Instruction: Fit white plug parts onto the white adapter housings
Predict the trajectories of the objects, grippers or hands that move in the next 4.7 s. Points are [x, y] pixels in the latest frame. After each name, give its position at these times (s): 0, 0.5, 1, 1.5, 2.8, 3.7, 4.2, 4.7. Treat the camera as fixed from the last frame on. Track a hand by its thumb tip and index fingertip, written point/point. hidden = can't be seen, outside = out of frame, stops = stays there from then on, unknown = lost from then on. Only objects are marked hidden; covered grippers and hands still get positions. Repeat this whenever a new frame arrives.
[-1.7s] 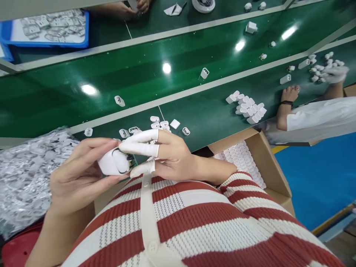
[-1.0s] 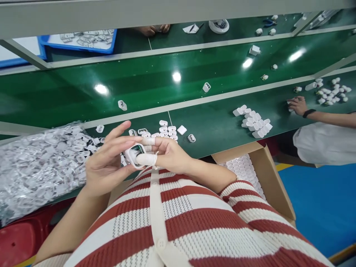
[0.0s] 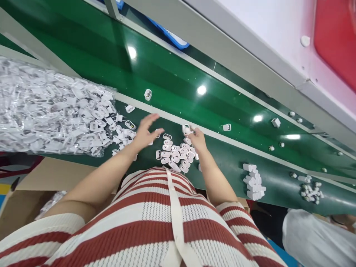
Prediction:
white adapter housing: [186, 130] [179, 128] stops
white adapter housing: [148, 94] [148, 94] [138, 92] [167, 130] [159, 121] stops
white plug part: hidden hidden hidden [170, 123] [154, 114] [146, 115] [147, 115] [152, 118]
left hand: [160, 130]/[158, 118] [136, 105]/[131, 104] [144, 91]/[140, 90] [171, 131]/[174, 125] [161, 126]/[159, 117] [159, 125]/[161, 118] stops
right hand: [185, 132]/[184, 128] [183, 132]/[180, 129] [187, 130]/[188, 123] [169, 125]/[171, 125] [168, 122]/[164, 118] [165, 124]/[161, 122] [163, 125]/[159, 123] unknown

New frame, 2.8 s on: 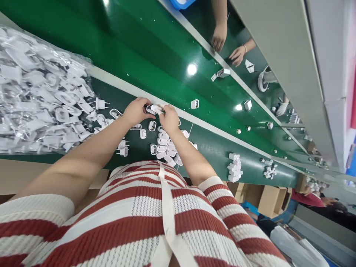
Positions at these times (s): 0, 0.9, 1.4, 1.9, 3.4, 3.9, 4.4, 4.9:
white adapter housing: [150, 109] [151, 111] [151, 111] [152, 111] outside stops
white adapter housing: [195, 105] [195, 105] [195, 105] [195, 105] [145, 95] [141, 98] [141, 98] [128, 56]
white plug part: [156, 109] [147, 110] [147, 109] [153, 113] outside outside outside hidden
white plug part: hidden hidden hidden hidden [146, 97] [141, 94] [140, 96] [128, 53]
left hand: [155, 117]/[151, 106] [153, 115]/[154, 106] [151, 114]/[153, 106] [151, 114]/[154, 109] [147, 99]/[149, 95] [148, 108]/[148, 104] [147, 107]/[150, 100] [135, 65]/[130, 57]
right hand: [163, 112]/[159, 107] [160, 115]/[155, 112] [157, 116]/[152, 112] unknown

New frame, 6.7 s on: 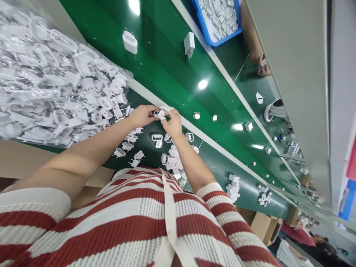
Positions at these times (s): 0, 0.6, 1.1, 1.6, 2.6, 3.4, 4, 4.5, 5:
white adapter housing: [157, 114] [157, 114] [159, 114] [160, 65] [172, 68] [172, 68] [172, 68] [172, 68] hidden
white adapter housing: [157, 136] [157, 136] [157, 136] [157, 136] [156, 143] hidden hidden [151, 123] [151, 123]
white plug part: [162, 113] [157, 114] [162, 114] [165, 61] [176, 66] [176, 66] [176, 66] hidden hidden
white plug part: hidden hidden hidden hidden hidden hidden [171, 141] [172, 138] [175, 134]
left hand: [158, 119]/[160, 112] [158, 119]/[160, 112] [156, 117]/[159, 109] [157, 74]/[153, 67] [158, 144]/[161, 140] [164, 138]/[174, 130] [165, 140]/[166, 131] [163, 141]/[173, 132] [166, 142]/[169, 134]
right hand: [165, 117]/[161, 109] [165, 119]/[161, 116] [162, 119]/[159, 117] [172, 102]/[179, 97] [172, 126]/[173, 114] [181, 152]/[180, 149] [174, 147]/[174, 144] [177, 144]/[177, 141] [176, 141]/[177, 134]

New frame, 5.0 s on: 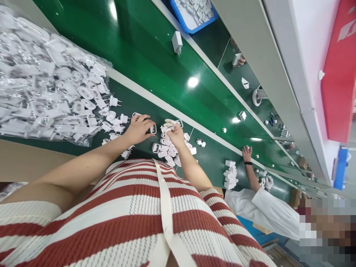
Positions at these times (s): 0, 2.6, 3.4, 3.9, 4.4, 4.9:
white adapter housing: [179, 124] [179, 124] [174, 120] [162, 123] [162, 121] [166, 120]
white adapter housing: [153, 129] [127, 43] stops
white adapter housing: [194, 161] [194, 161] [222, 152] [321, 96] [223, 154] [203, 165]
white plug part: [167, 128] [126, 38] stops
right hand: [163, 128]/[165, 122] [202, 146]/[205, 141] [220, 154]/[225, 147] [304, 95]/[338, 81] [222, 155]/[226, 150] [201, 162]/[205, 164]

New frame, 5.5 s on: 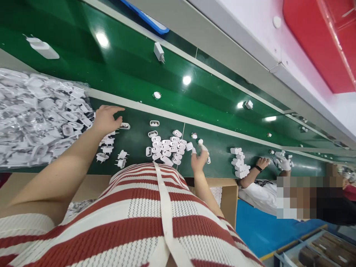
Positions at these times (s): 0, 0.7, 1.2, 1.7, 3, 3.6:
white adapter housing: hidden hidden [178, 131] [174, 130] [168, 160] [170, 161]
round white circuit insert: hidden hidden [190, 148] [188, 146] [189, 165] [178, 165]
left hand: [122, 117]/[125, 110] [162, 109]/[161, 103] [176, 136]/[179, 129] [175, 130]/[178, 127] [171, 152]/[176, 151] [173, 156]/[178, 151]
right hand: [195, 149]/[198, 145] [177, 139]/[178, 134] [187, 151]/[189, 146] [183, 149]/[187, 140] [183, 175]/[205, 165] [175, 175]/[177, 165]

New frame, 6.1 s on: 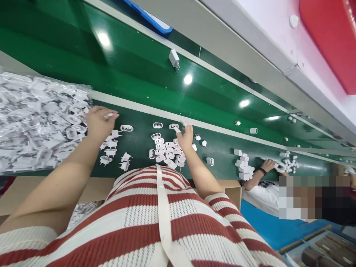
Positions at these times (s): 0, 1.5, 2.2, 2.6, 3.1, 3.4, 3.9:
white adapter housing: [174, 127] [174, 126] [174, 126] [174, 126] [176, 124] [163, 90] [149, 84]
white plug part: hidden [182, 126] [178, 126] [177, 125] [177, 123] [164, 89] [149, 81]
right hand: [175, 128]/[178, 121] [182, 128]/[182, 123] [182, 130]/[176, 126] [181, 130]/[175, 127] [181, 128]/[180, 125] [201, 133]/[202, 131] [198, 138]/[200, 133]

